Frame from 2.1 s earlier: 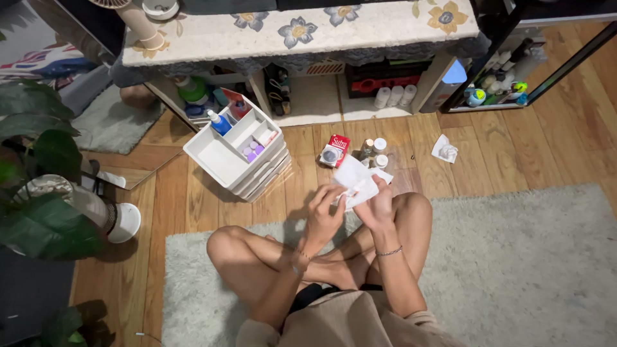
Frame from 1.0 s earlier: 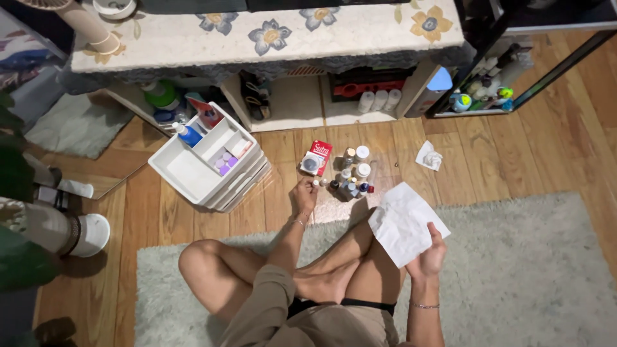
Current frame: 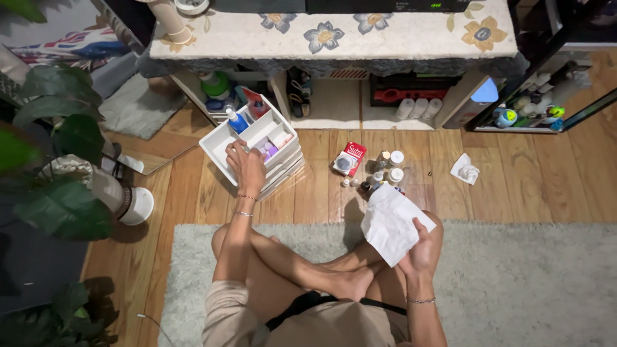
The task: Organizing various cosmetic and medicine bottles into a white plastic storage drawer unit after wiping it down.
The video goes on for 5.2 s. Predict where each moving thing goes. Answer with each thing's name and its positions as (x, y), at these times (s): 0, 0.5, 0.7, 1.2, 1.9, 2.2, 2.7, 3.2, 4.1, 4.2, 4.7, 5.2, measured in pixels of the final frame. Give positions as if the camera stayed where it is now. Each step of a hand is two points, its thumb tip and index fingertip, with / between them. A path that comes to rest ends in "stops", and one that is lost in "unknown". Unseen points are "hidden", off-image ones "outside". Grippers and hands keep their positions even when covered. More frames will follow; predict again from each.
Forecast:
white wiping tissue: (394, 224) (340, 177) (341, 190) (378, 188) (357, 186) (381, 197) (420, 221) (410, 219) (382, 213) (371, 206) (367, 222) (366, 211)
purple contact lens case: (269, 151) (325, 184) (331, 184) (345, 185) (365, 187) (338, 182) (357, 195) stops
pale lilac contact lens case: (265, 147) (265, 147) (265, 147) (265, 147) (265, 147) (265, 147) (265, 147) (265, 147) (308, 166) (336, 185) (340, 201) (344, 217)
left hand: (268, 159)/(261, 156) (322, 181)/(322, 177) (333, 188)/(330, 179) (345, 196)/(338, 192) (358, 196)/(358, 185) (339, 183)/(338, 176) (356, 195)/(353, 193) (294, 171)/(292, 165) (300, 179)/(301, 171) (328, 194)/(328, 190) (351, 225)/(346, 222) (348, 220)/(346, 212)
right hand: (416, 220)/(400, 207) (339, 206)/(336, 171) (336, 196)/(340, 170) (383, 177)/(372, 186) (381, 182)/(362, 179) (409, 198)/(387, 185) (453, 224)/(430, 208) (439, 218)/(417, 204) (401, 209)/(380, 199) (389, 201)/(367, 192) (389, 200)/(383, 209) (381, 199)/(362, 195)

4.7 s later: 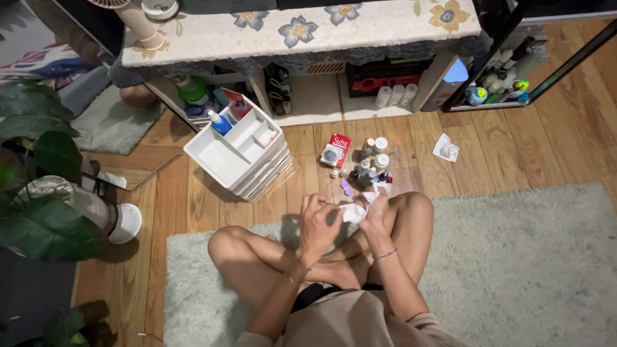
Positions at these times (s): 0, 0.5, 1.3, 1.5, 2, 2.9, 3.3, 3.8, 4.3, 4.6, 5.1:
white wiping tissue: (358, 208) (356, 197) (383, 200) (418, 197) (407, 203) (367, 196) (351, 189) (357, 206) (355, 196) (353, 202) (350, 187)
pale lilac contact lens case: (330, 188) (336, 204) (328, 184) (324, 182) (340, 186) stops
pale pink contact lens case: (270, 138) (270, 138) (270, 138) (270, 138) (270, 138) (306, 143) (330, 192) hidden hidden hidden (333, 190)
left hand: (343, 210)/(338, 208) (339, 205)/(336, 197) (329, 187)/(325, 181) (327, 183)/(322, 176) (325, 185)/(324, 175) (302, 153)/(299, 144) (342, 187)/(330, 186) (331, 196)/(325, 192) (348, 201)/(346, 190) (337, 192)/(333, 181) (331, 192)/(326, 181)
right hand: (377, 185)/(372, 194) (369, 184)/(350, 182) (407, 197)/(390, 187) (441, 198)/(422, 184) (431, 199)/(410, 187) (383, 191)/(363, 185) (364, 175)/(349, 176) (369, 182)/(372, 194) (361, 180)/(336, 174) (362, 183)/(334, 175) (367, 189)/(352, 180)

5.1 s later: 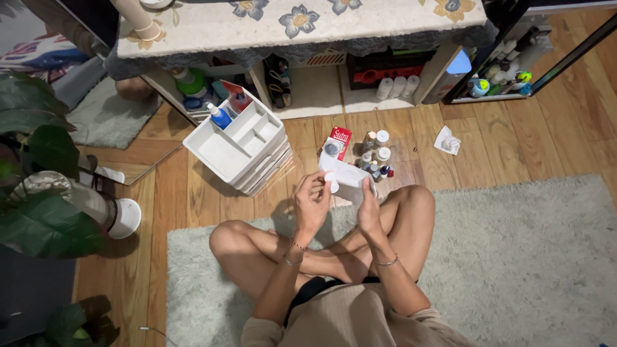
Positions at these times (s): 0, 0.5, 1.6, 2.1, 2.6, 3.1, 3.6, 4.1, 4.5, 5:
white wiping tissue: (349, 178) (360, 181) (400, 173) (412, 184) (383, 185) (376, 189) (369, 191) (361, 191) (349, 150) (378, 166)
blue spray bottle: (220, 118) (220, 118) (220, 118) (220, 118) (220, 118) (220, 118) (220, 118) (214, 94) (334, 175) (335, 200)
left hand: (330, 183)/(325, 172) (319, 180)/(324, 168) (322, 185)/(319, 176) (333, 175)/(330, 171) (317, 183)/(335, 189) (285, 168)/(275, 165) (226, 124)/(206, 117) (226, 92)/(204, 88) (334, 169)/(323, 164) (331, 191)/(332, 192)
right hand: (367, 179)/(352, 171) (374, 181)/(366, 179) (429, 174)/(405, 163) (447, 181)/(424, 169) (406, 176)/(387, 171) (398, 182)/(383, 178) (398, 181)/(382, 174) (384, 179)/(364, 173) (377, 144)/(355, 132) (400, 146)/(397, 163)

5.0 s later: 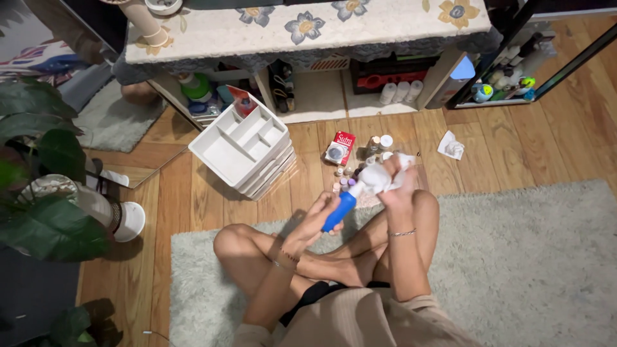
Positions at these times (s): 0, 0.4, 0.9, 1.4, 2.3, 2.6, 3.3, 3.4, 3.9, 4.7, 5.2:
white wiping tissue: (383, 175) (353, 171) (346, 215) (361, 209) (385, 195) (385, 199) (354, 165) (355, 169) (351, 167) (327, 193) (359, 149)
blue spray bottle: (340, 209) (336, 191) (306, 179) (325, 173) (330, 170) stops
red tube with black cap: (241, 101) (241, 101) (241, 101) (241, 101) (241, 101) (232, 92) (338, 188) (339, 196) (312, 168) (306, 160) (330, 180)
left hand: (336, 200)/(337, 201) (334, 194)/(334, 183) (297, 183)/(300, 170) (332, 179)/(319, 168) (261, 103)/(224, 90) (247, 93)/(222, 86) (353, 193)/(331, 179) (357, 197)/(336, 188) (320, 173)/(295, 156) (295, 175)/(307, 169) (317, 177)/(328, 169)
right hand: (404, 156)/(401, 173) (359, 179)/(352, 158) (367, 199)/(339, 195) (384, 202)/(364, 195) (407, 186)/(389, 176) (408, 191)/(389, 181) (380, 164)/(363, 160) (379, 165)/(363, 164) (354, 200)/(347, 174) (330, 230)/(310, 191) (350, 173)/(343, 141)

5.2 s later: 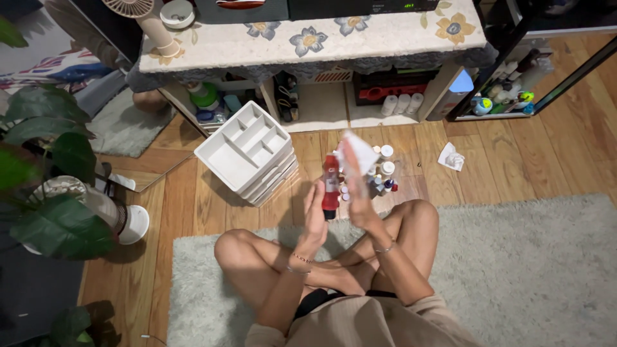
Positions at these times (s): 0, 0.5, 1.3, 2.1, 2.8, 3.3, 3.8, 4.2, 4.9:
white wiping tissue: (359, 156) (346, 199) (364, 221) (421, 222) (402, 219) (396, 223) (353, 238) (373, 234) (374, 226)
red tube with black cap: (331, 186) (305, 172) (313, 179) (367, 203) (370, 207) stops
white plastic drawer unit: (247, 153) (247, 153) (247, 153) (247, 153) (252, 153) (257, 165) (270, 183) (275, 179) (275, 179)
left hand: (319, 184)/(330, 176) (302, 174)/(307, 167) (313, 183)/(308, 178) (366, 206)/(364, 194) (279, 168)/(279, 159) (271, 185)/(280, 176) (283, 214)/(289, 202) (278, 218)/(280, 214) (271, 236)/(281, 231)
right hand: (350, 179)/(344, 148) (369, 189)/(353, 182) (393, 218)/(376, 211) (447, 219)/(427, 205) (429, 214)/(409, 200) (420, 217)/(402, 205) (368, 223)/(349, 221) (386, 220)/(368, 215) (394, 213)/(376, 205)

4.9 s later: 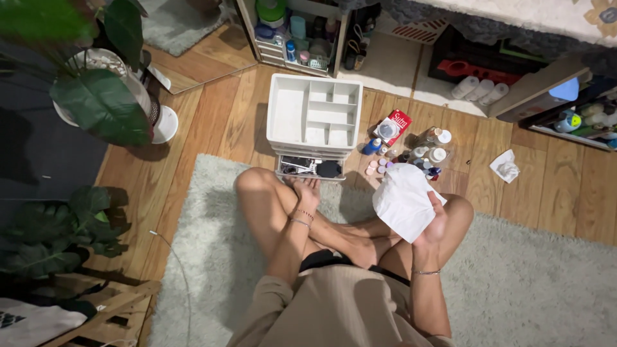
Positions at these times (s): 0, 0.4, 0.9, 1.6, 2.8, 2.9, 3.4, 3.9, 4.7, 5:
white wiping tissue: (405, 200) (405, 206) (405, 207) (404, 208) (397, 198) (385, 185) (276, 92) (277, 96) (274, 92) (269, 106)
left hand: (288, 176)/(299, 174) (284, 165)/(297, 160) (286, 161)/(299, 159) (283, 162)/(303, 154) (289, 160)/(307, 155) (287, 163)/(295, 157) (243, 123)/(239, 108) (298, 127)/(284, 94) (313, 133)/(288, 99) (269, 120)/(250, 87)
right hand: (431, 195)/(414, 180) (433, 200)/(414, 186) (432, 202)/(414, 188) (431, 203)/(416, 190) (420, 189)/(398, 177) (409, 175)/(386, 164) (245, 127)/(259, 89) (299, 136)/(300, 108) (331, 141)/(333, 123) (292, 127)/(284, 111)

